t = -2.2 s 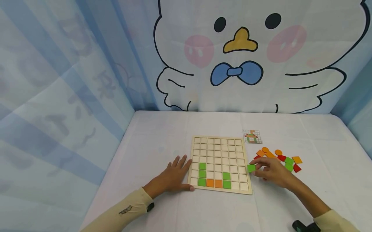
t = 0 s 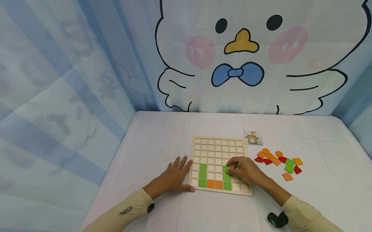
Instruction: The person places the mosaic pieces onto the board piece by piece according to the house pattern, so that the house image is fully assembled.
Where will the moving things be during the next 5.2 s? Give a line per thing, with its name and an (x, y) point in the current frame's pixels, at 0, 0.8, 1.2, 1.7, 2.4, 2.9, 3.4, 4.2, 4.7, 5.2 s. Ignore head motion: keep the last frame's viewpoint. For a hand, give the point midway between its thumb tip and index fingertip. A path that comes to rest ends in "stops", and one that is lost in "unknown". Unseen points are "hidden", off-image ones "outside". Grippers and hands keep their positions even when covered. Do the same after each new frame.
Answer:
red quarter-circle tile: (298, 170) (298, 170) (298, 170) (298, 170) (298, 170) (298, 170) (298, 169) (298, 167) (287, 167) (270, 164)
right hand: (227, 169) (227, 169) (228, 169) (244, 165) (287, 167) (295, 169) (298, 169) (293, 168) (283, 167) (267, 164)

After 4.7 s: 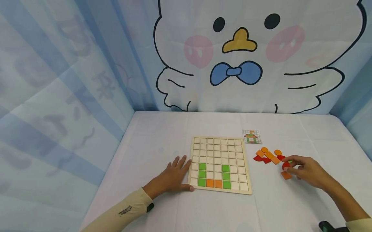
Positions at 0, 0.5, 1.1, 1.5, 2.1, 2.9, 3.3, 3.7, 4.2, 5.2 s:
red quarter-circle tile: (286, 166) (269, 162) (248, 161) (232, 160) (212, 159) (197, 158) stops
right hand: (282, 165) (266, 163) (247, 162) (233, 160) (212, 159) (198, 158) (198, 158) (198, 159) (201, 157) (237, 156)

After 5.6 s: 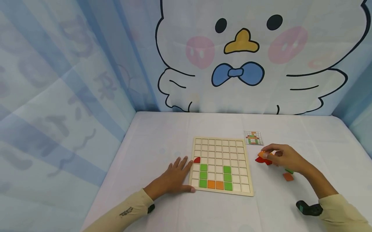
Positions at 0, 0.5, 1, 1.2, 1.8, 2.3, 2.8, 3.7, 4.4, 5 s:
yellow-orange square tile: (298, 162) (298, 162) (298, 161) (298, 160) (299, 160) (300, 159) (289, 157) (261, 154) (237, 157) (219, 158)
right hand: (262, 153) (292, 155) (295, 160) (296, 160) (296, 160) (297, 159) (286, 156) (261, 154) (239, 157) (220, 158)

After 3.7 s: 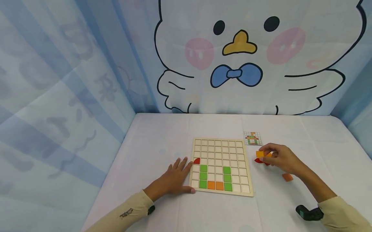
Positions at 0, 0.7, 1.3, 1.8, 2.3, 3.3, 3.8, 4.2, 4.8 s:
yellow-orange square tile: (260, 154) (236, 157) (218, 159) (208, 161) (204, 161) stops
right hand: (260, 154) (238, 157) (220, 159) (209, 161) (205, 161) (206, 160) (224, 156) (250, 152) (275, 160)

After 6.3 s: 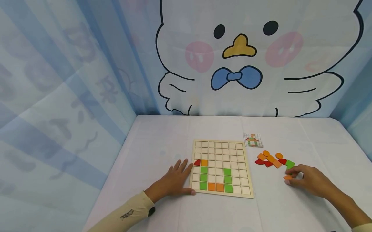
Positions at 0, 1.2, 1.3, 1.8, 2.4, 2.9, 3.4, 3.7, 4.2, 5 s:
orange square tile: (288, 177) (271, 172) (270, 172) (254, 170) (240, 169) (233, 166) (223, 164) (219, 164) (215, 163) (212, 163)
right hand: (285, 177) (266, 173) (265, 173) (252, 170) (239, 169) (233, 166) (224, 164) (220, 164) (216, 163) (212, 163)

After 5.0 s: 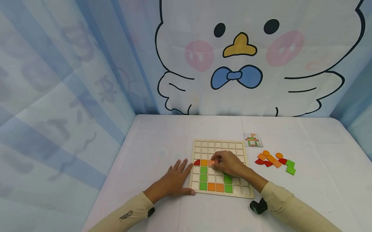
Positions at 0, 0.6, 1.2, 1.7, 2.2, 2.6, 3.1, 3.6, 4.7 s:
right hand: (212, 163) (212, 163) (212, 163) (212, 163) (217, 161) (229, 159) (247, 158) (263, 155) (275, 162)

